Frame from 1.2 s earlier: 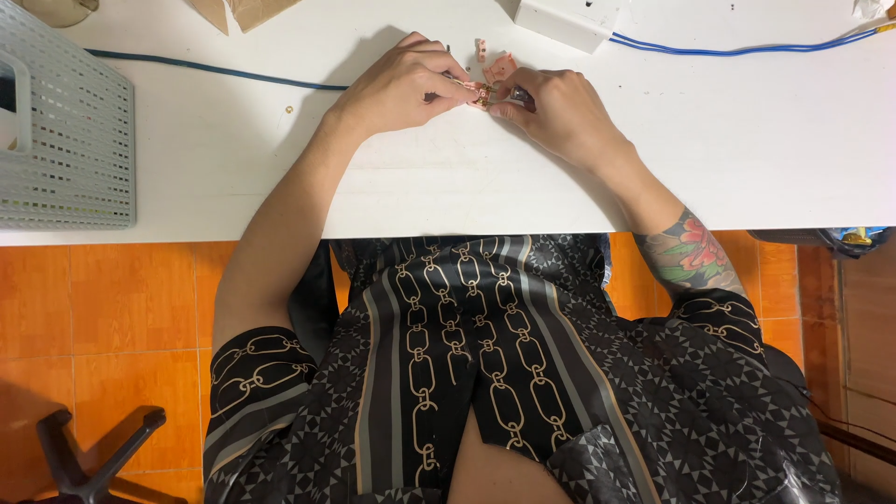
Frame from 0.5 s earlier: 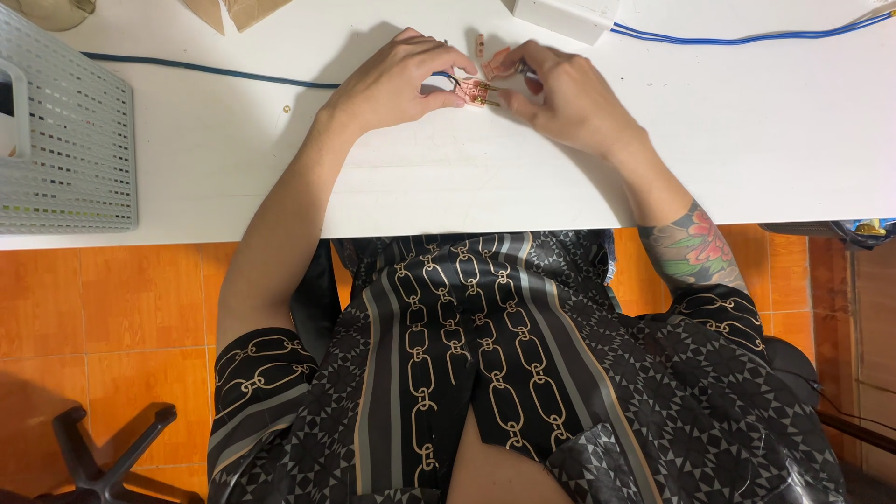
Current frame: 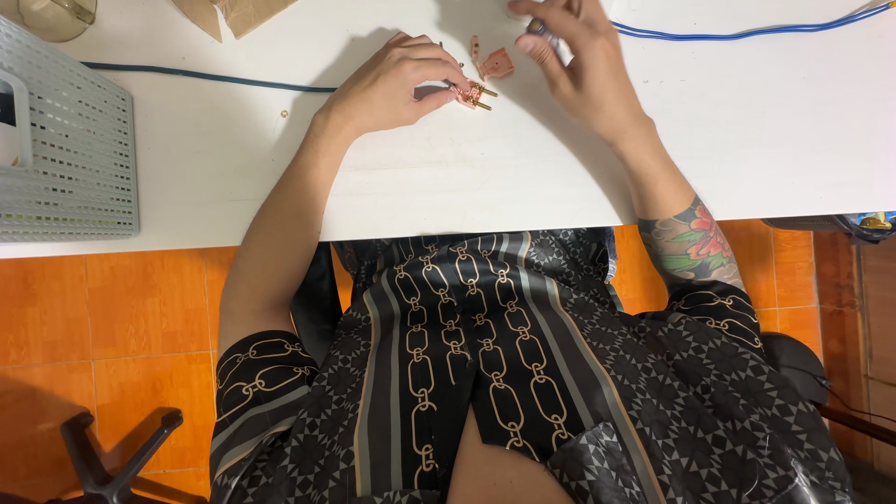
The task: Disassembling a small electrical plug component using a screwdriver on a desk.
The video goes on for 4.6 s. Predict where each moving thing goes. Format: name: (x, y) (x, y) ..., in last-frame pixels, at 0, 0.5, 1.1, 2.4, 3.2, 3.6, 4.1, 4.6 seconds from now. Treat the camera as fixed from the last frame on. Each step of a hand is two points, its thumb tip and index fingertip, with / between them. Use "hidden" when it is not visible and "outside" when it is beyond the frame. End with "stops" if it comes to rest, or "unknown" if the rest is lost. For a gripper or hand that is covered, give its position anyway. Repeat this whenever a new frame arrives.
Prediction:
clear-handled screwdriver: (540, 31) (492, 45) (495, 52) (486, 65) (484, 66) (482, 67) (480, 64) (541, 0)
left hand: (457, 96)/(466, 93) (455, 98)/(470, 101) (455, 95)/(470, 102) (450, 92)/(467, 103) (451, 98)/(462, 104) (452, 95)/(461, 102) (453, 96)/(467, 100) (449, 98)/(464, 59)
right hand: (521, 40)/(516, 8) (512, 32)/(484, 13) (514, 41)/(494, 22) (487, 61)/(476, 40) (473, 69)/(474, 38) (480, 64)/(469, 40) (469, 72)/(474, 44) (529, 7)/outside

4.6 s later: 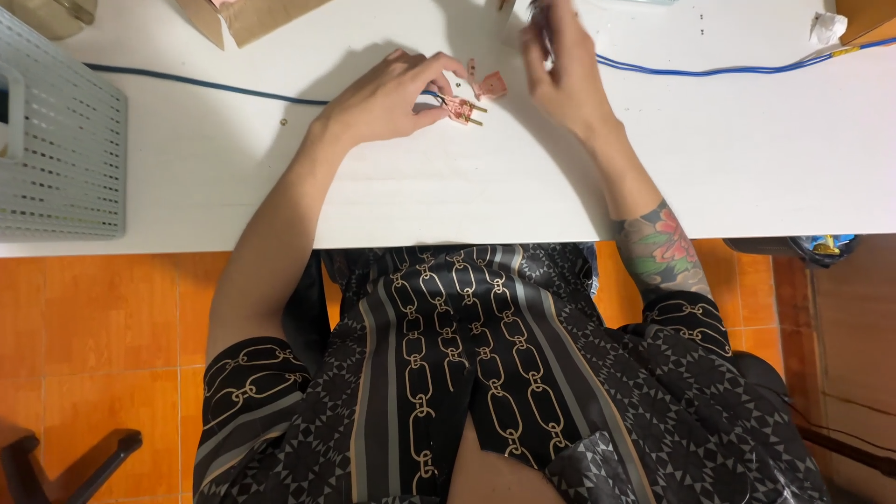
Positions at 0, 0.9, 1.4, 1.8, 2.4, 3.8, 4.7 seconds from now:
pink plug body with brass pins on a dark blue cord: (461, 109) (443, 108) stops
clear-handled screwdriver: (540, 28) (489, 93) (489, 97) (517, 39) (481, 58) (474, 68) (462, 71)
small pink cord clamp strip: (472, 67) (457, 96) hidden hidden hidden hidden hidden
left hand: (448, 114)/(465, 78) (434, 116)/(429, 82) (444, 130)/(444, 81) (452, 114)/(447, 102) stops
right hand: (529, 34)/(530, 9) (462, 101)/(461, 84) (459, 113)/(459, 82) (508, 42)/(514, 54) (496, 49)/(490, 33) (486, 62)/(474, 44) (469, 64)/(462, 51)

